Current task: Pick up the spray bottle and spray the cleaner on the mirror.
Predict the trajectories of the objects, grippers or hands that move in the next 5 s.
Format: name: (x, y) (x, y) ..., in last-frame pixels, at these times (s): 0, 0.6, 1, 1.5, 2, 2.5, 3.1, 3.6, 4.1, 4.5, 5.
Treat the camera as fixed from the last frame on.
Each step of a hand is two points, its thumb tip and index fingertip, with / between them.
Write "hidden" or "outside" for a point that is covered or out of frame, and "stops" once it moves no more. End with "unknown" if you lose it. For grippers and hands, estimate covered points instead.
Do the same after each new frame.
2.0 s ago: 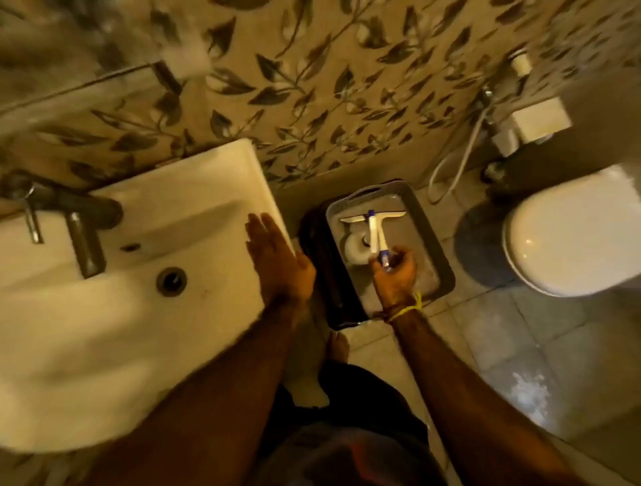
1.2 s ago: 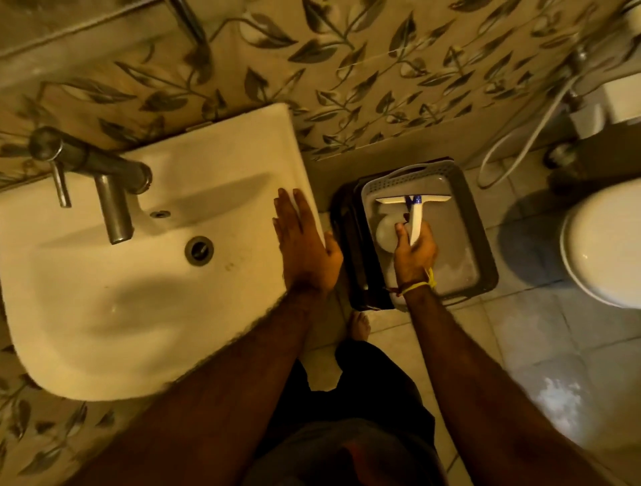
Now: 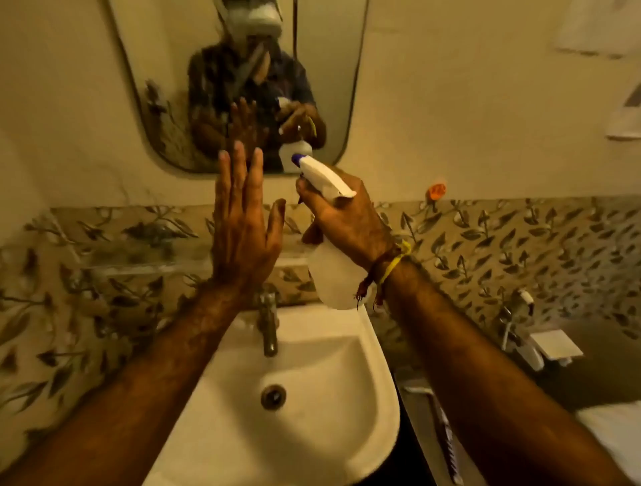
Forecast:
white spray bottle with blue nozzle: (334, 240) outside outside outside outside (241, 21) (339, 19) (217, 33) (252, 57) (328, 68) (240, 96)
left hand: (280, 199)/(252, 155) outside outside outside outside outside outside outside outside outside outside
right hand: (299, 183)/(303, 176) outside outside outside outside outside outside outside outside outside (177, 0)/outside

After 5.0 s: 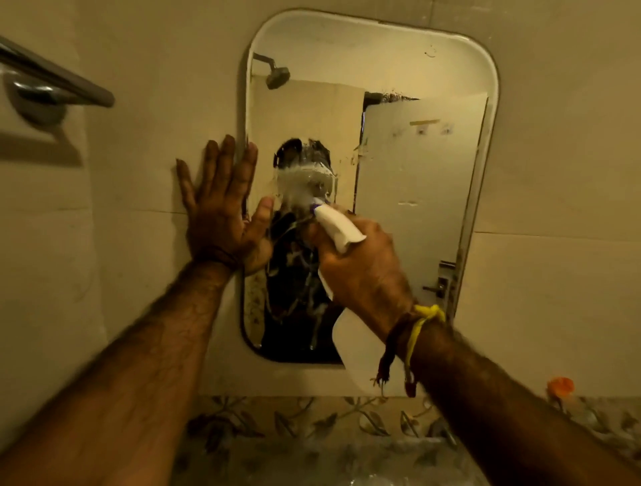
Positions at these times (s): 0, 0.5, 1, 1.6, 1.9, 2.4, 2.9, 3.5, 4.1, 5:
white spray bottle with blue nozzle: (361, 306) (410, 313) (474, 330) (328, 353) (344, 377) (444, 370) (341, 388) (396, 379) (438, 420) (461, 438)
left hand: (267, 192)/(244, 144) (270, 193)/(245, 144) (274, 207)/(233, 153) (270, 219)/(250, 174) (276, 225)/(257, 179) (286, 235)/(274, 182) (282, 237)/(271, 187) (284, 237)/(272, 185) (283, 236)/(269, 183) (286, 247)/(259, 187)
right hand: (313, 226)/(321, 212) (377, 228)/(385, 227) (443, 248)/(454, 248) (281, 271)/(292, 270) (303, 294)/(311, 284) (415, 285)/(419, 287) (294, 301)/(299, 305) (365, 297)/(372, 281) (396, 332)/(402, 343) (415, 338)/(423, 352)

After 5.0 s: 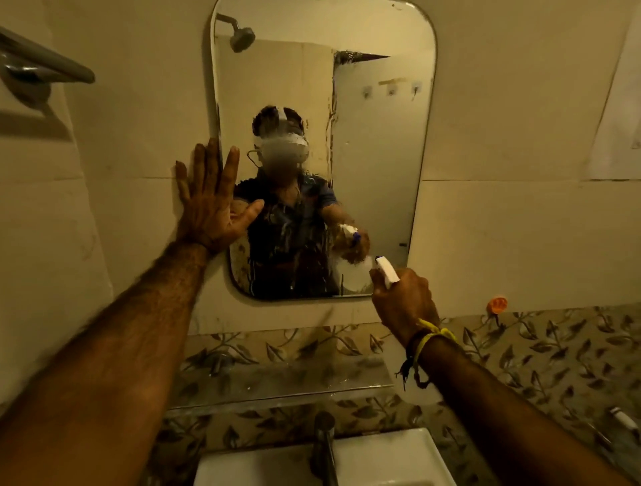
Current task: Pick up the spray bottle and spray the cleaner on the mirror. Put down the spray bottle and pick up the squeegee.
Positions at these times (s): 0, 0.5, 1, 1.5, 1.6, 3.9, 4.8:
white spray bottle with blue nozzle: (407, 339) (425, 332) (500, 413) outside outside outside hidden
white squeegee with blue grip: hidden hidden outside outside outside outside (532, 454)
left hand: (261, 203)/(232, 151) (270, 220)/(235, 166) (429, 375)/(411, 325) outside outside outside outside
right hand: (371, 269)/(379, 280) (392, 260)/(397, 266) (480, 331)/(471, 331) outside outside outside (546, 483)/outside

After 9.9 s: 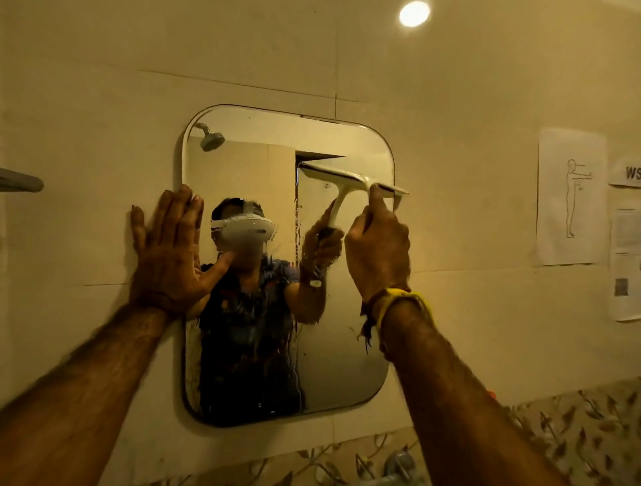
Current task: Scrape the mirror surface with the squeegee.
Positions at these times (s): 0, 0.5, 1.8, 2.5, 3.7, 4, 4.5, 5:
white squeegee with blue grip: (369, 196) (362, 197) (284, 211) (245, 131) (277, 185) (303, 224) (369, 227) (377, 232)
left hand: (230, 251)/(192, 194) (228, 250)/(193, 194) (226, 255)/(183, 194) (236, 259)/(166, 195) (228, 257)/(176, 198) (228, 263)/(177, 200) (241, 276)/(192, 219) (245, 289)/(197, 229)
right hand: (367, 207)/(374, 176) (359, 202)/(363, 178) (268, 238)/(283, 187) (247, 154)/(250, 102) (279, 208)/(280, 159) (303, 246)/(308, 203) (370, 232)/(371, 205) (377, 235)/(378, 213)

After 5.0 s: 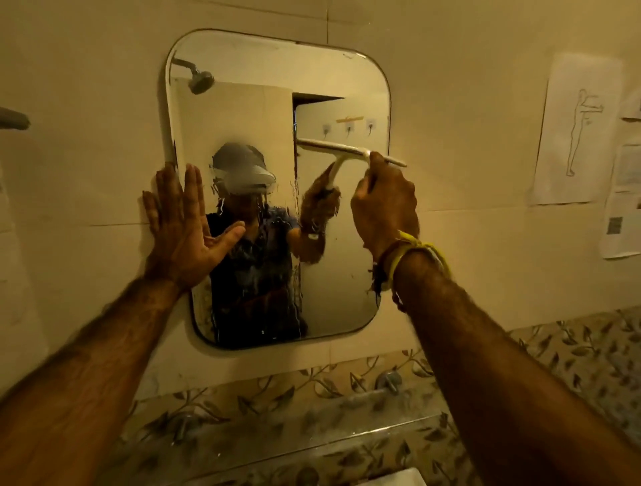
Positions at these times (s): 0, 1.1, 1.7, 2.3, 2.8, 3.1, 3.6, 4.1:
white squeegee with blue grip: (369, 168) (267, 204) (228, 160) (262, 204) (294, 232) (341, 183) (372, 212) (363, 231)
left hand: (242, 228)/(190, 170) (219, 234)/(172, 177) (229, 239)/(154, 177) (230, 246)/(161, 176) (245, 252)/(179, 184) (247, 254)/(179, 188) (252, 251)/(185, 192) (250, 259)/(189, 194)
right hand: (368, 171)/(370, 148) (273, 228)/(274, 184) (236, 195)/(236, 145) (271, 239)/(272, 199) (298, 261)/(305, 224) (341, 203)/(354, 169) (367, 225)/(376, 193) (356, 250)/(369, 217)

